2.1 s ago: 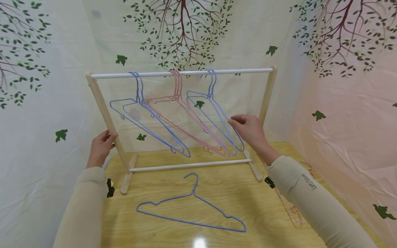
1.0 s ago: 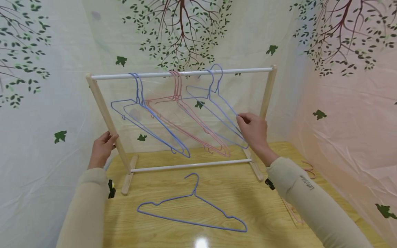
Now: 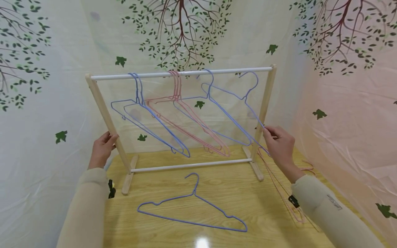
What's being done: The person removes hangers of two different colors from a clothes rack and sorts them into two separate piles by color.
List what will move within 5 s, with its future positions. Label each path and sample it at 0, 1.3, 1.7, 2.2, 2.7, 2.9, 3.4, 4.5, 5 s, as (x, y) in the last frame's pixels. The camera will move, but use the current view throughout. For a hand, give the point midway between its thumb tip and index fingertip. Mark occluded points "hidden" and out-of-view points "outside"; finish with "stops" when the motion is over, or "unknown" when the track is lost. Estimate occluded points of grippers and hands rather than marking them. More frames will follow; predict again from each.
light blue wire hanger: (241, 114) (264, 159) (261, 170) (248, 184) (230, 194) (221, 197) (202, 205) (194, 203) (195, 206)
right hand: (264, 129) (283, 171) (283, 188) (279, 202) (264, 209) (255, 211) (237, 217) (223, 205) (227, 197)

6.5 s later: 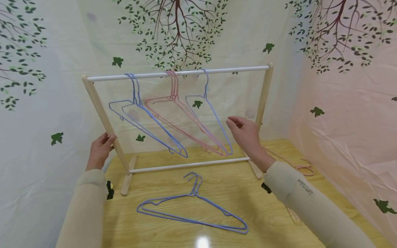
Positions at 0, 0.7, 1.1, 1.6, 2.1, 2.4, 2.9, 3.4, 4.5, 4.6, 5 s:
light blue wire hanger: (208, 115) (207, 115) (208, 114) (214, 107) (221, 108) (227, 118) (236, 138) (241, 155) (237, 191) (233, 193) (214, 201)
right hand: (227, 120) (217, 119) (221, 118) (230, 115) (240, 119) (248, 129) (258, 149) (265, 167) (264, 201) (261, 203) (244, 209)

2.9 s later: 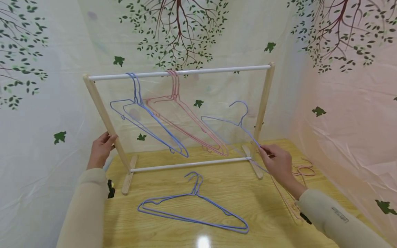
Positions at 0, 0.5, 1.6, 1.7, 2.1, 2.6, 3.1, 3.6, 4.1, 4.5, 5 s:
light blue wire hanger: (238, 138) (242, 154) (238, 190) (234, 193) (215, 200) (192, 207) (186, 202) (182, 207) (193, 206) (196, 202) (198, 205)
right hand: (259, 149) (267, 167) (266, 201) (263, 203) (246, 209) (224, 215) (215, 209) (212, 213) (218, 205) (220, 198) (221, 191)

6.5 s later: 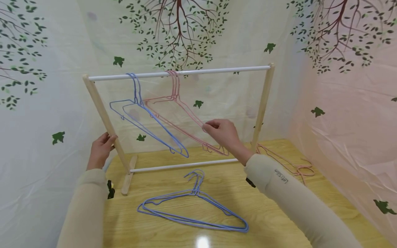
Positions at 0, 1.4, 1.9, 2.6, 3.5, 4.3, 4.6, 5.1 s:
pink wire hanger: (186, 118) (206, 107) (216, 109) (242, 121) (279, 134) (330, 143) (321, 146) (299, 166)
right hand: (204, 125) (228, 116) (241, 122) (270, 144) (305, 161) (349, 177) (342, 179) (314, 184)

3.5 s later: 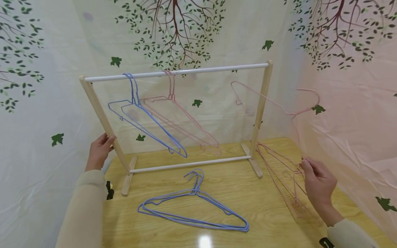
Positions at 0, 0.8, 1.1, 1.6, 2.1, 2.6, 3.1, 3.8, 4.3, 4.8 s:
pink wire hanger: (277, 132) (330, 141) (320, 144) (297, 165) (291, 171) (292, 179) stops
right hand: (304, 160) (350, 175) (343, 177) (315, 183) (304, 181) (304, 184) unknown

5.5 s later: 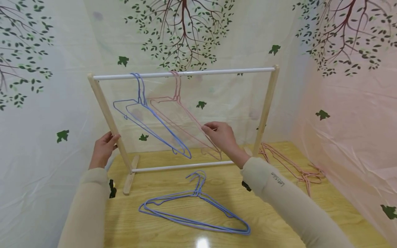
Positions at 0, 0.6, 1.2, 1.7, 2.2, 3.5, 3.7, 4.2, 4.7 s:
pink wire hanger: (185, 121) (188, 120) (199, 114) (212, 116) (226, 121) (281, 138) (290, 137) (316, 137) (315, 142)
right hand: (203, 126) (205, 124) (218, 121) (232, 126) (247, 134) (303, 158) (312, 160) (336, 163) (333, 168)

